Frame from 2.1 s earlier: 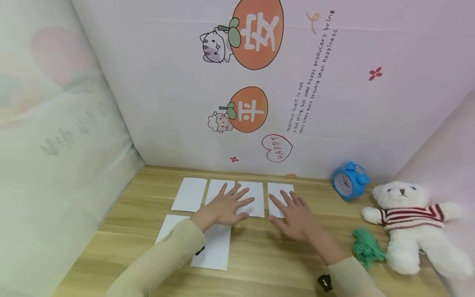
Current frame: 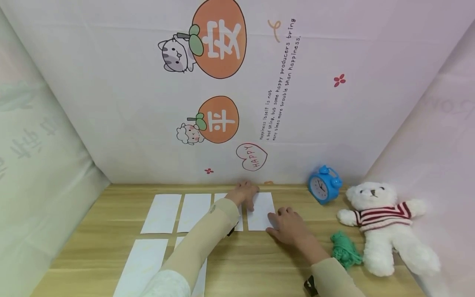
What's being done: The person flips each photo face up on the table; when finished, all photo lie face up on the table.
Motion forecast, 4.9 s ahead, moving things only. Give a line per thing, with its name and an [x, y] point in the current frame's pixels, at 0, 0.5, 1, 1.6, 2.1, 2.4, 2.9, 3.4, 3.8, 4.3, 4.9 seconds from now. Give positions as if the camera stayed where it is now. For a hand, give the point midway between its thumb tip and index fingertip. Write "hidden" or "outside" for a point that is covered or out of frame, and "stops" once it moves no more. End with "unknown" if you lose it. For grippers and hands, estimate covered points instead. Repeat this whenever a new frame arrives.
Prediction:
left hand: [261, 201] [261, 199] [258, 190] [258, 184] [260, 181] [262, 183] [269, 187] [269, 199] [268, 208] [267, 208] [263, 201]
right hand: [273, 223] [272, 223] [268, 224] [260, 215] [264, 216] [266, 214] [270, 209] [277, 212] [280, 220] [280, 221] [272, 216]

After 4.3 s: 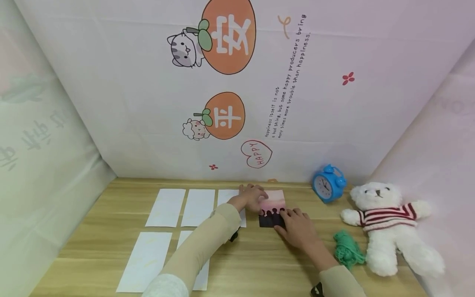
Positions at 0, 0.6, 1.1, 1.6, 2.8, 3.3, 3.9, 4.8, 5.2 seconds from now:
left hand: [270, 206] [267, 199] [237, 188] [230, 192] [228, 192] [230, 192] [232, 184] [237, 181] [240, 190]
right hand: [283, 219] [276, 214] [242, 219] [235, 221] [235, 220] [236, 222] [228, 216] [235, 210] [240, 212]

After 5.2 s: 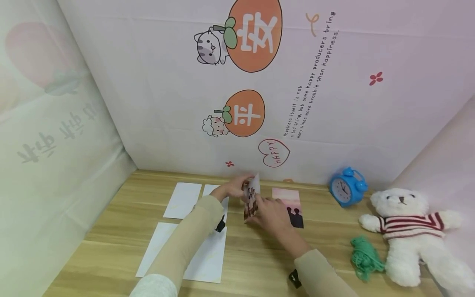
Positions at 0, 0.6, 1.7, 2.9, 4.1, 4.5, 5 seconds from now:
left hand: [256, 189] [258, 199] [256, 201] [255, 198] [214, 192] stops
right hand: [256, 210] [261, 216] [257, 219] [260, 215] [223, 216] stops

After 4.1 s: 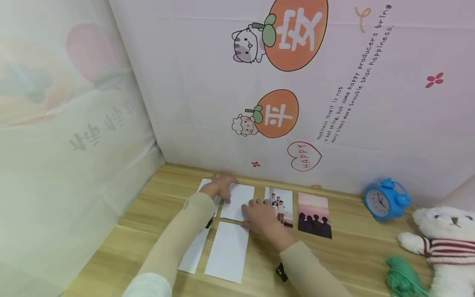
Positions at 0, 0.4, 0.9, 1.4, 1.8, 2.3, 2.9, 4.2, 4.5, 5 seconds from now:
left hand: [239, 192] [239, 192] [238, 192] [238, 191] [238, 185] [238, 179] [241, 174] [248, 183] [251, 186] [250, 198]
right hand: [247, 217] [246, 218] [248, 218] [246, 219] [246, 217] [240, 208] [238, 210] [248, 202] [251, 205] [254, 214]

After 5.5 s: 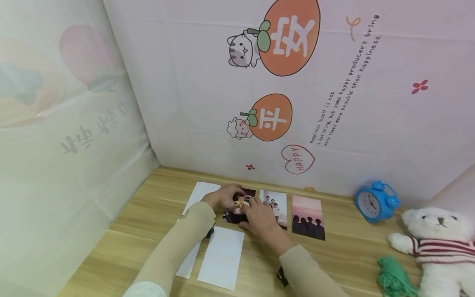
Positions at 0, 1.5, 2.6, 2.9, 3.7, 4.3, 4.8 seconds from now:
left hand: [245, 203] [221, 189] [207, 189] [207, 190] [207, 188] [206, 188] [199, 181]
right hand: [245, 217] [232, 214] [209, 219] stops

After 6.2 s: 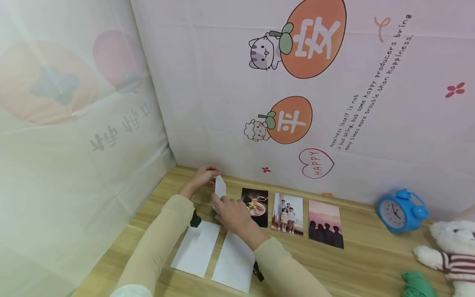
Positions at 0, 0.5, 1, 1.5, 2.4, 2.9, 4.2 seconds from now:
left hand: [224, 172] [224, 172] [225, 188] [222, 197] [221, 197] [220, 197] [219, 193]
right hand: [218, 207] [221, 205] [223, 205] [227, 208] [229, 215] stops

